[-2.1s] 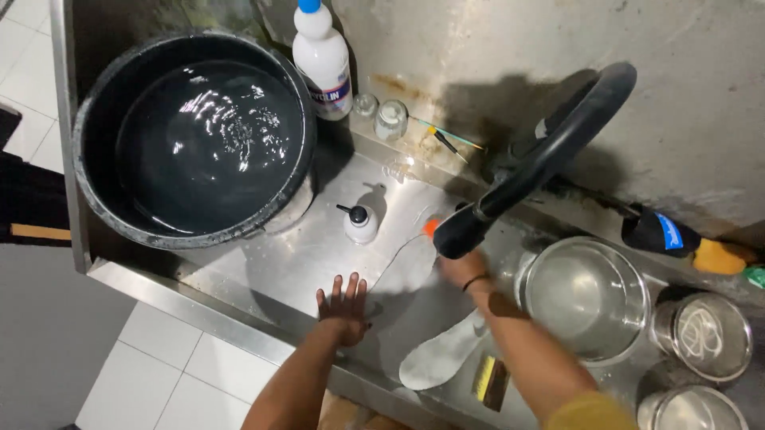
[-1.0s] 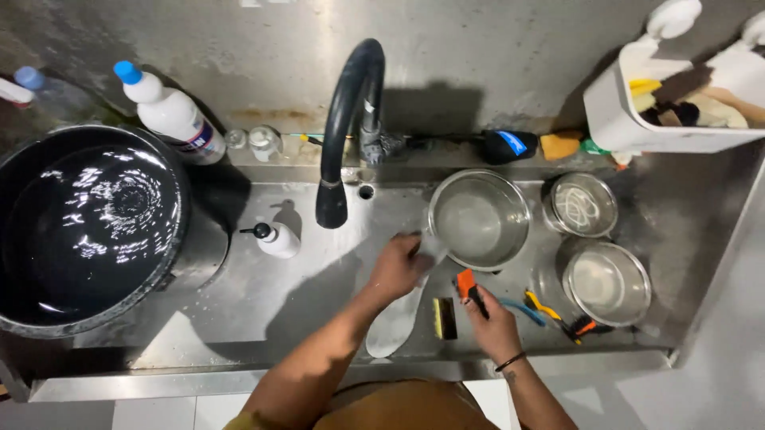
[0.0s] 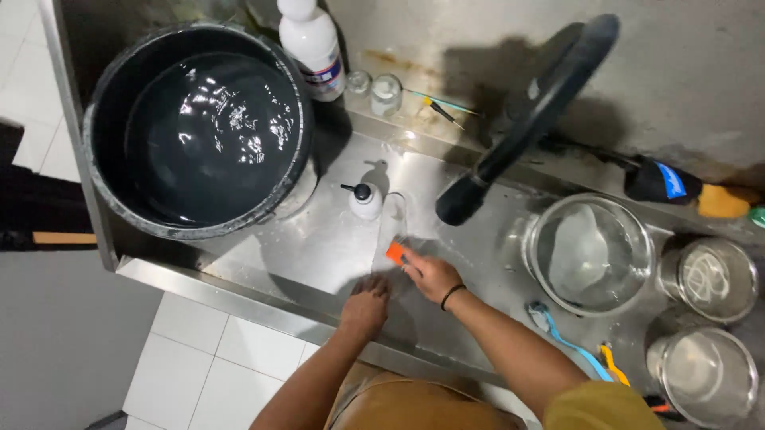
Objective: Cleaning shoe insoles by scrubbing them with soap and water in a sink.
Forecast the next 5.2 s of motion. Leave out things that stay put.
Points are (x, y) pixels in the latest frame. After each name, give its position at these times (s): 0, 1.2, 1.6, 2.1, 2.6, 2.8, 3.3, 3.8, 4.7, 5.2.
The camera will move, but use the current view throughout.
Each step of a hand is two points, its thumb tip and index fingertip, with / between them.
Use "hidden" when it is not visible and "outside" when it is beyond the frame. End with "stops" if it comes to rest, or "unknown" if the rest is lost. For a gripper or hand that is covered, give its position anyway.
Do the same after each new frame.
white insole with blue underside: (388, 236) (399, 251) (396, 253) (394, 253) (392, 258) (394, 256) (396, 257) (396, 247) (397, 248) (408, 237)
orange and black scrub brush: (404, 259) (440, 219) (438, 215) (425, 215) (392, 253) (426, 218) (428, 229) (402, 264) (405, 211) (451, 313)
left hand: (385, 313)/(387, 292) (373, 308)/(372, 312) (380, 308)/(378, 312) (381, 308)/(376, 314) (381, 312)/(374, 316) (378, 308)/(372, 314) (377, 310)/(372, 315) (377, 310)/(373, 316) (381, 291)/(382, 302) (417, 243)/(417, 244)
right hand: (409, 270)/(404, 251) (438, 229)/(442, 226) (442, 230)/(447, 230) (422, 251)/(416, 245) (407, 257)/(405, 262) (428, 238)/(425, 229) (429, 243)/(428, 238) (427, 277)/(415, 260) (404, 222)/(405, 196) (452, 304)/(463, 290)

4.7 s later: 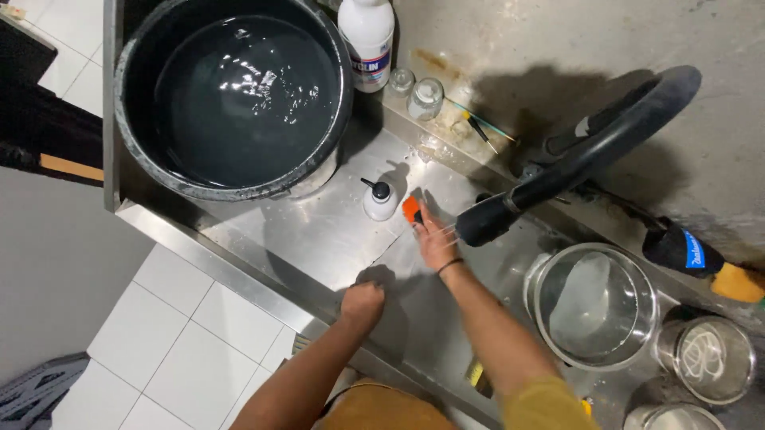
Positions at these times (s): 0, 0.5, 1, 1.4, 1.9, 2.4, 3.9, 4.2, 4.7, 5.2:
white insole with blue underside: (400, 251) (416, 242) (415, 247) (409, 242) (399, 248) (396, 245) (411, 243) (409, 252) (416, 250) (405, 247)
orange and black scrub brush: (416, 216) (436, 329) (441, 265) (379, 259) (393, 245) (434, 229) (390, 246) (471, 254) (483, 309) (483, 309)
left hand: (373, 290)/(372, 301) (421, 251)/(421, 251) (384, 290)/(388, 277) (365, 309)/(377, 271) (364, 310)/(368, 279) (364, 302)/(364, 282) (361, 303)/(374, 276) (362, 295)/(363, 278) (383, 270)/(379, 269) (383, 291)/(378, 284)
right hand: (413, 227)/(419, 201) (441, 320)/(455, 308) (444, 268)/(452, 249) (391, 266)/(389, 253) (408, 256)/(405, 253) (432, 245)/(433, 251) (404, 253)/(402, 249) (475, 256)/(481, 246) (424, 281)/(425, 279) (435, 257)/(428, 265)

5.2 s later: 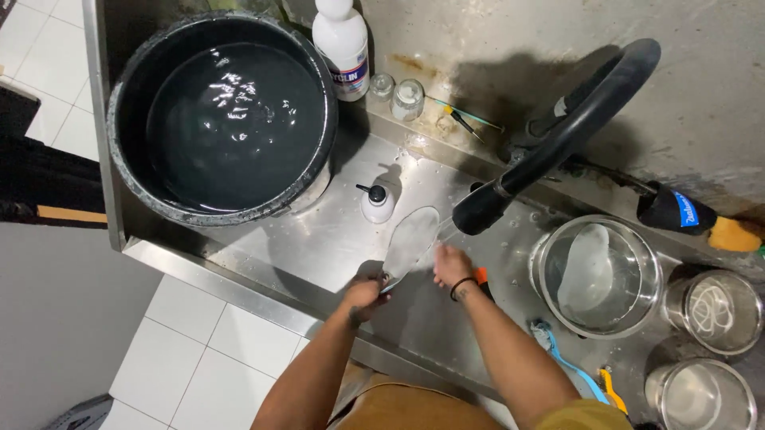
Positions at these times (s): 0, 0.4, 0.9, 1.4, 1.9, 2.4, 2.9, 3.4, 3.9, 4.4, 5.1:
white insole with blue underside: (586, 270) (586, 270) (586, 270) (586, 270) (586, 270) (586, 270) (586, 270) (586, 270) (581, 252) (436, 241) (440, 239)
white insole with blue underside: (409, 245) (405, 249) (403, 260) (401, 269) (427, 240) (440, 249) (440, 233) (438, 238) (418, 248) (426, 236) (426, 208)
left hand: (393, 291)/(387, 285) (382, 288)/(380, 284) (397, 303)/(391, 285) (378, 259)/(372, 263) (417, 229)/(421, 230) (434, 232)/(438, 224) (457, 201)/(445, 210) (437, 226)/(435, 226) (416, 225)/(417, 229) (428, 214)/(446, 223) (434, 195)/(432, 199)
right hand: (439, 250)/(433, 259) (443, 249)/(440, 248) (423, 253)/(421, 252) (413, 276)/(423, 253) (405, 275)/(437, 241) (447, 286)/(461, 260) (447, 242)/(436, 266) (438, 251)/(435, 274) (556, 259)/(590, 242) (437, 261)/(442, 233) (421, 244)/(444, 230)

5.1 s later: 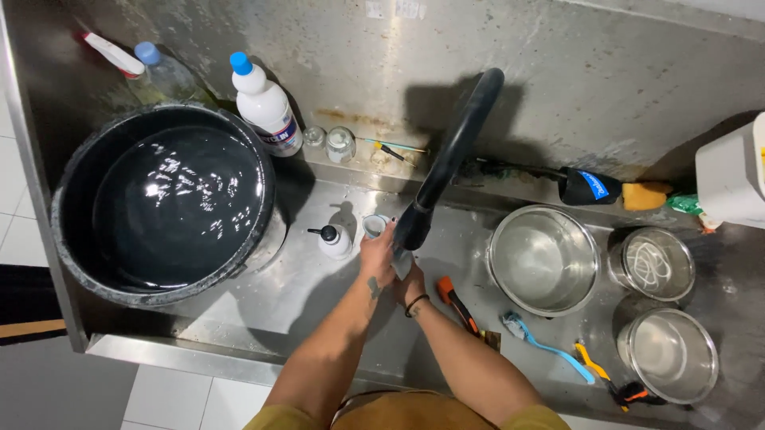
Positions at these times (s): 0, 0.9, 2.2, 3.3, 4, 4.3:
white insole with blue underside: (400, 259) (411, 273) (438, 303) (476, 303) hidden hidden
white insole with blue underside: (380, 234) (407, 276) (434, 309) (466, 308) hidden hidden
left hand: (384, 221)/(385, 224) (409, 272)/(403, 250) (368, 236)/(372, 217) (495, 314)/(470, 279) (440, 317)/(424, 282) (437, 300)/(429, 271)
right hand: (384, 269)/(403, 251) (413, 244)/(402, 244) (426, 304)/(430, 295) (468, 324)/(483, 270) (430, 304)/(437, 304) (436, 296)/(433, 281)

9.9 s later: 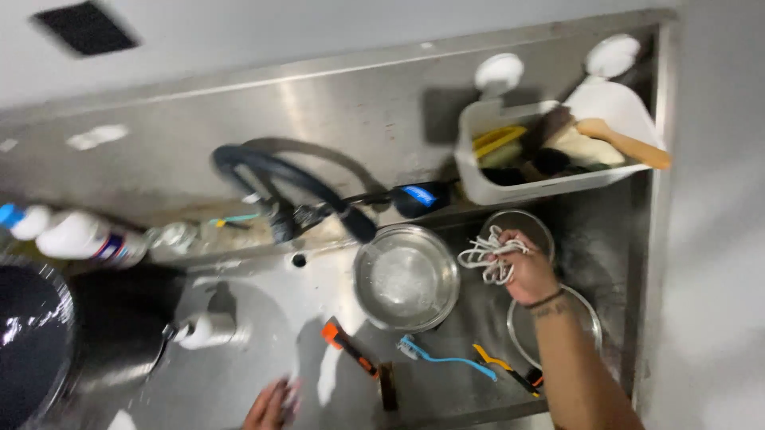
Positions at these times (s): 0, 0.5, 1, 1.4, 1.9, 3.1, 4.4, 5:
bunch of white shoelaces: (491, 254) (252, 346) (227, 392) (298, 376) (197, 407) (196, 419) (236, 332) (223, 332)
left hand: (289, 370)/(296, 368) (234, 344)/(247, 321) (204, 387)/(211, 380) (285, 370)/(298, 371) (192, 392)/(196, 394) (184, 412)/(201, 388) (219, 320)/(229, 310) (206, 325)/(219, 318)
right hand: (494, 255)/(499, 243) (258, 360)/(256, 327) (240, 389)/(246, 388) (303, 370)/(300, 346) (367, 338)/(395, 321) (301, 295)/(295, 276) (221, 328)/(225, 312) (217, 316)/(225, 300)

